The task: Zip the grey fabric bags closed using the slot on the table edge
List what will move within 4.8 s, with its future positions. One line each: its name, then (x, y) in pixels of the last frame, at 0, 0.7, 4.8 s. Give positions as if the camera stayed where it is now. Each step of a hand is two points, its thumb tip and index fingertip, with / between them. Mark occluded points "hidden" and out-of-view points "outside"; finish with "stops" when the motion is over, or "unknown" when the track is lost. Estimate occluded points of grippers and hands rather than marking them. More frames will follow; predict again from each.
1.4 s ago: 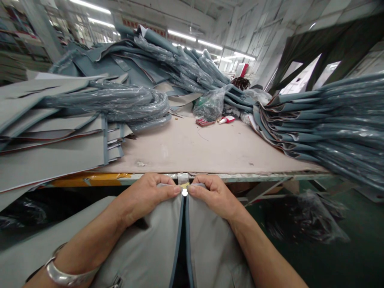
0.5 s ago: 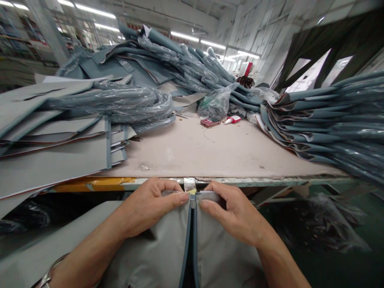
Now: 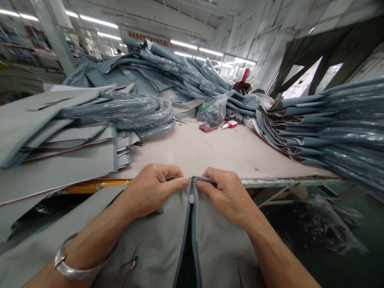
grey zippered fabric bag: (187, 240) (187, 248) hidden
left hand: (189, 181)/(183, 192) (201, 145)/(188, 156) unknown
right hand: (197, 183)/(207, 193) (215, 154)/(215, 146) unknown

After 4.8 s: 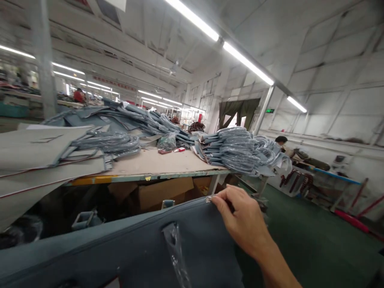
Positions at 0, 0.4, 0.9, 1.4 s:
grey zippered fabric bag: (144, 252) (180, 220) (186, 207) (184, 196)
right hand: (216, 195)/(218, 205) (192, 198)/(202, 186) (193, 190)/(193, 188) (190, 185)/(186, 187)

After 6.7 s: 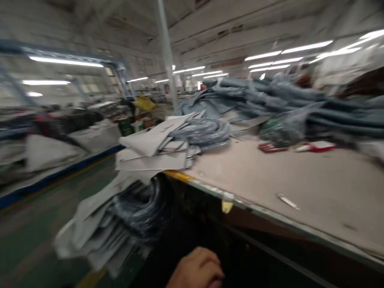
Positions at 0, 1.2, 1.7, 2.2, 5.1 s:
grey bag panel with flap pocket: (156, 138) (156, 138) (156, 138) (155, 148) hidden

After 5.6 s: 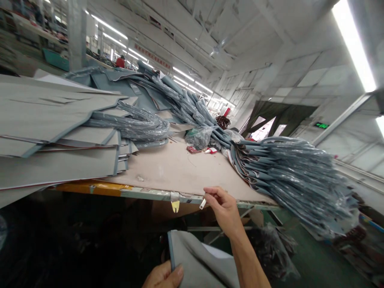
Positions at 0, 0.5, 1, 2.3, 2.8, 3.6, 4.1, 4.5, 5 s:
grey bag panel with flap pocket: hidden (189, 268) (177, 267) hidden hidden outside outside hidden outside
silver zipper slider: (203, 203) (184, 224) hidden (176, 210) stops
right hand: (207, 194)/(203, 190) (183, 218)/(182, 216) (173, 213)/(171, 209) unknown

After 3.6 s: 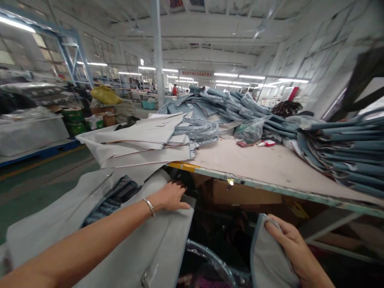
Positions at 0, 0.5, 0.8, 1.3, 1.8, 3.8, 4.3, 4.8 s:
grey bag panel with flap pocket: (271, 260) (275, 270) (278, 262) (259, 222) (256, 207) (252, 207) stops
grey bag panel with zip pocket: (150, 248) outside (173, 245) (196, 214) (206, 199) (208, 197) (213, 198) hidden
left hand: (188, 206)/(187, 192) (191, 197)/(187, 199) (212, 194)/(209, 198) (222, 194)/(217, 199) (227, 182)/(219, 187) (230, 183)/(222, 187) (231, 180)/(224, 185) unknown
right hand: (263, 222)/(261, 230) (265, 226)/(266, 224) (264, 207)/(273, 221) (241, 187)/(251, 201) (237, 183)/(249, 193) (233, 182)/(242, 192) stops

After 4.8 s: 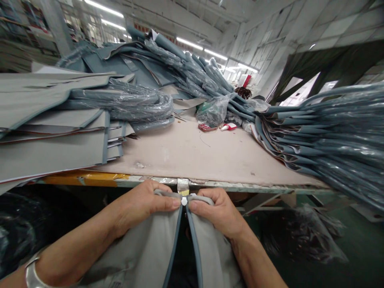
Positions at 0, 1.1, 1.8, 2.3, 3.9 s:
grey bag panel with flap pocket: (215, 254) (200, 222) (210, 233) (218, 249) hidden
grey bag panel with zip pocket: hidden (161, 224) (138, 232) (131, 244) hidden
silver zipper slider: (184, 201) (184, 205) (184, 201) (179, 227) hidden
right hand: (188, 205)/(204, 214) (187, 201)/(200, 214) (193, 169)/(203, 183) (200, 170)/(210, 184) unknown

